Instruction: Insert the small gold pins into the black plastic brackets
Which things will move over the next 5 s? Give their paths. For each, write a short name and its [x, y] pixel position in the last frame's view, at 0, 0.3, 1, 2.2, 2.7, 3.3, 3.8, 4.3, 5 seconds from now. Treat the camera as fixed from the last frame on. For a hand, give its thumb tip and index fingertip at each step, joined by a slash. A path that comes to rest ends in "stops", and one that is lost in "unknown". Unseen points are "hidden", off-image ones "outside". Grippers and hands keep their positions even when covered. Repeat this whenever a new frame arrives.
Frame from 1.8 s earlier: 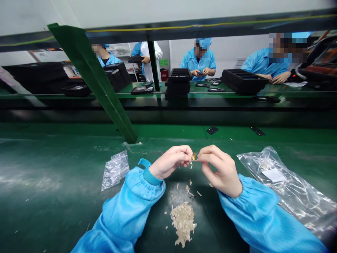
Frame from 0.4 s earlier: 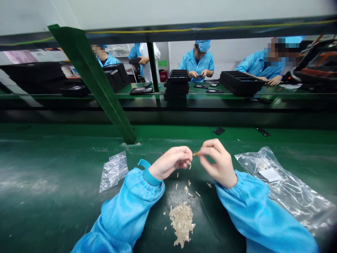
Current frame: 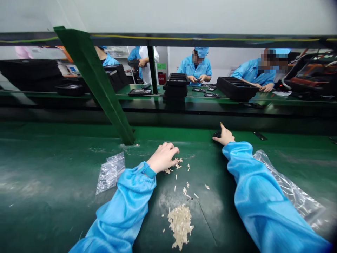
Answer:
black plastic bracket: [217, 134] [219, 134] [193, 149] [192, 148] [193, 147] [194, 147] [194, 146] [197, 147] [201, 149]
small gold and black pin strip: [221, 124] [221, 127] hidden [198, 157] [199, 159] [199, 160] [200, 161] [201, 164] [201, 170]
left hand: [177, 161]/[179, 155] [176, 171]/[180, 155] [191, 152]/[186, 143] [191, 159]/[192, 162] [191, 159]/[190, 164] [191, 160]/[192, 163] [191, 159]/[194, 162] [193, 160]/[196, 162] [192, 161]/[192, 163]
right hand: [213, 136]/[221, 125] [215, 136]/[222, 126] [197, 156]/[201, 129] [202, 156]/[204, 162] [200, 156]/[203, 162] [200, 157]/[203, 162] [201, 159]/[204, 162] [204, 161]/[206, 165] [202, 166]/[206, 171]

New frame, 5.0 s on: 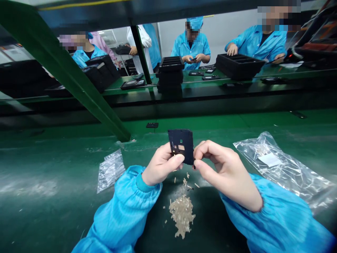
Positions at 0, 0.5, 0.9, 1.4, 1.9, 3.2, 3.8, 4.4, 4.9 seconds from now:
black plastic bracket: [181, 146] [182, 148] [181, 148] [187, 147] [188, 148] [183, 149] [181, 148] [185, 147] [185, 146]
left hand: [183, 156]/[186, 156] [183, 159]/[186, 160] [182, 159]/[182, 161] [186, 155]/[188, 158] [190, 153]/[195, 159] [189, 155]/[187, 165] [187, 157]/[191, 161] [190, 156]/[193, 159] [189, 154]/[192, 158]
right hand: [196, 160]/[200, 166] [196, 163]/[201, 171] [193, 164]/[204, 168] [193, 158]/[200, 166] [196, 159]/[202, 166] [194, 166]/[194, 164] [206, 166]/[199, 164] [201, 156]/[204, 169] [197, 162]/[201, 163]

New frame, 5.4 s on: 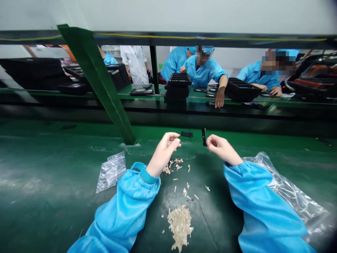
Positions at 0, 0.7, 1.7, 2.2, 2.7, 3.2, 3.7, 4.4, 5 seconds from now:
black plastic bracket: [204, 136] [217, 143] stops
pile of beige paper scraps: [180, 226] [180, 226] [180, 222] [182, 220] [181, 212] [187, 215] [196, 207] stops
left hand: [180, 140]/[180, 137] [182, 161]/[181, 159] [181, 157]/[181, 159] [182, 155]/[181, 156] [184, 153]/[182, 155] [184, 154]/[183, 155] [186, 155]/[185, 157] [192, 155]/[191, 152] [192, 159]/[193, 159]
right hand: [208, 146]/[208, 146] [192, 164]/[190, 163] [178, 213]/[172, 209] outside/[171, 240] outside/[162, 229] outside/[179, 249] [196, 198]/[193, 196] [195, 159]/[194, 160] [197, 160]/[194, 162]

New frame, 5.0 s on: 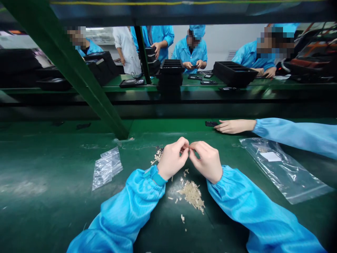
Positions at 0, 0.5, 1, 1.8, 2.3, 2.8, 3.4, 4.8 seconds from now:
right hand: [191, 149]/[188, 152] [190, 150]/[187, 151] [194, 148]/[192, 151] [194, 149]/[194, 143] unknown

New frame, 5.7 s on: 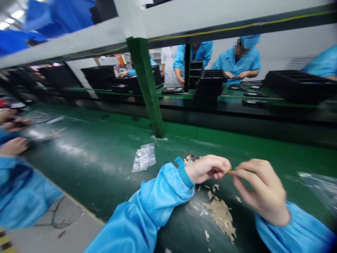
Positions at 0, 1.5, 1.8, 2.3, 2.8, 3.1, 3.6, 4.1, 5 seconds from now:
black plastic bracket: hidden hidden hidden [186, 119] [220, 139] [221, 139] [228, 147] [223, 154] [247, 147]
small gold and black pin strip: [231, 172] [226, 166] [226, 165] [229, 164] [252, 164] [247, 156] [250, 152] [244, 157] [248, 154]
right hand: [234, 176]/[230, 176] [229, 167]/[232, 167] [228, 168]/[231, 167] [231, 162]/[235, 162] [258, 163]/[260, 168] [256, 158]/[255, 162] [254, 155]/[257, 160] [248, 160]/[250, 165] [250, 155]/[252, 162]

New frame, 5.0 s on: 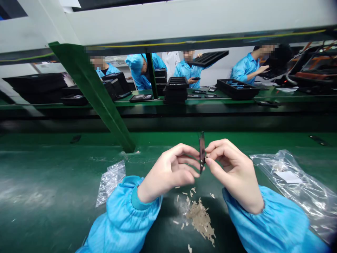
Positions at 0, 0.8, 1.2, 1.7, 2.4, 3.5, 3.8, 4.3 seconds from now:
black plastic bracket: [202, 153] [191, 149] [193, 150] [194, 153] [203, 155] [195, 153] [194, 152] [193, 150]
small gold and black pin strip: [206, 157] [204, 157] [205, 156] [206, 155] [207, 159] [207, 156] [208, 155] [212, 162]
left hand: [192, 168]/[200, 157] [192, 163]/[192, 154] [192, 166]/[192, 154] [192, 167]/[193, 163] [188, 166]/[195, 166] [191, 169]/[192, 165] [191, 167]/[191, 163] [191, 163]/[189, 159]

